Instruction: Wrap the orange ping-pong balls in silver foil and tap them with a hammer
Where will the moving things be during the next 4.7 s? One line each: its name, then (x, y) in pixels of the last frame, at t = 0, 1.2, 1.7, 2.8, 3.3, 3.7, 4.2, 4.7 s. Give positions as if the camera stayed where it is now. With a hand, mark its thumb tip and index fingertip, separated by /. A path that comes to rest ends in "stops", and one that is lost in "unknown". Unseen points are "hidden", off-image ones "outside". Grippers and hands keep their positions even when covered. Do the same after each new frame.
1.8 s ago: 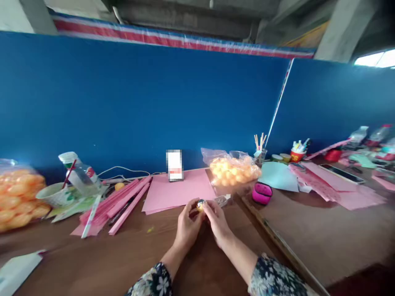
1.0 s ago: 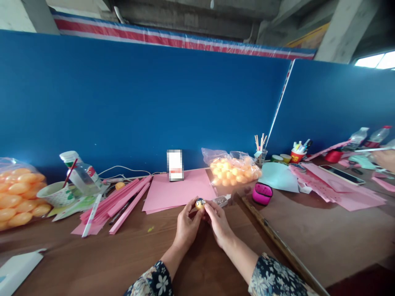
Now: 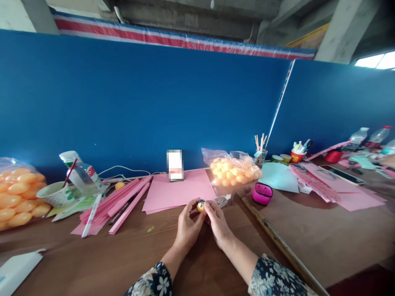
left hand: (205, 212)/(202, 199) (205, 211)/(201, 197) (201, 208)/(201, 199) (197, 206)/(200, 199) stops

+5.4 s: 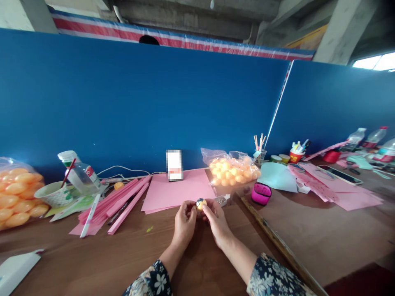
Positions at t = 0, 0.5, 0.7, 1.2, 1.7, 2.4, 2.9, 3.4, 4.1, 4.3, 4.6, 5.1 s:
orange ping-pong ball with silver covering: (201, 204) (201, 204) (201, 204) (198, 204) (198, 204) (194, 204) (193, 205) (197, 206) stops
claw hammer with wooden handle: (272, 233) (272, 233) (272, 233) (272, 233) (272, 233) (267, 232) (267, 226) (240, 250) (233, 247) (233, 245) (235, 244) (237, 244)
left hand: (197, 206)/(197, 205) (198, 206)/(200, 204) (198, 206)/(200, 203) (199, 206)/(199, 199) (199, 206)/(197, 197) (198, 207)/(194, 198) (198, 207)/(191, 195) (203, 209)/(197, 196) (204, 212)/(201, 199) (205, 211)/(201, 198) (203, 210)/(200, 196) (199, 208)/(198, 194)
right hand: (204, 205)/(203, 203) (205, 204)/(205, 204) (205, 205)/(205, 204) (204, 205)/(205, 205) (203, 206)/(202, 204) (254, 210)/(248, 199) (250, 206)/(248, 195) (228, 231)/(224, 230) (220, 225)/(216, 223) (222, 224)/(217, 221) (223, 221)/(218, 216) (225, 220)/(220, 214)

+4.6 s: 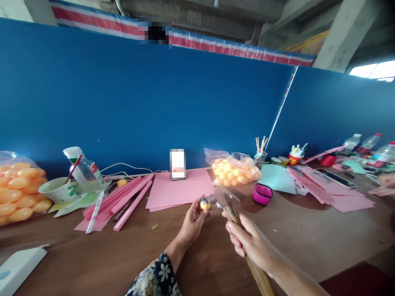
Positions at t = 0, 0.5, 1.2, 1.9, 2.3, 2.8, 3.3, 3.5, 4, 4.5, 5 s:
left hand: (208, 209)/(205, 196) (205, 207)/(203, 194) (206, 208)/(204, 197) (205, 207)/(205, 198) (204, 205)/(206, 202) (202, 206)/(205, 201) (201, 204)/(204, 201) (201, 204)/(205, 203) (200, 204)/(204, 203) (200, 203)/(203, 202) (204, 207)/(202, 198)

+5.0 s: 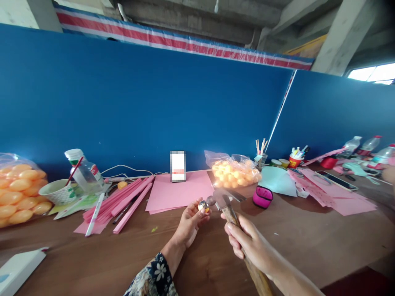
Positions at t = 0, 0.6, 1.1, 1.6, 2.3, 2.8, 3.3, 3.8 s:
claw hammer with wooden handle: (243, 243) (241, 243) (242, 243) (241, 243) (242, 243) (259, 241) (275, 244) (277, 242)
right hand: (228, 221)/(223, 215) (226, 223)/(221, 218) (228, 223)/(222, 218) (227, 223)/(222, 218) (228, 222)/(222, 216) (244, 217)/(239, 222) (254, 220)/(249, 215) (255, 218)/(253, 216)

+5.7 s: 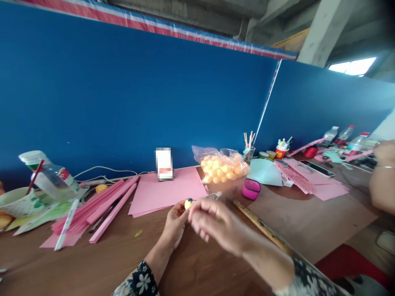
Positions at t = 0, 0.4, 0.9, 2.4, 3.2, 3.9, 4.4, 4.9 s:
right hand: (195, 224)/(187, 227) (213, 194)/(212, 198) (211, 195)/(210, 197) (211, 191)/(211, 196) (215, 197)/(214, 200) (199, 193)/(198, 193) (195, 196)/(193, 196) (193, 199)/(193, 201)

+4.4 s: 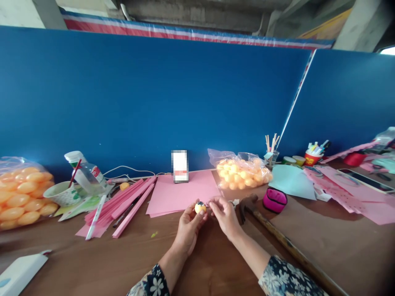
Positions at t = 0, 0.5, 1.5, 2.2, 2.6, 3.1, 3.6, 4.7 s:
right hand: (212, 202)/(209, 202) (209, 206)/(209, 207) (206, 210)/(206, 210) stops

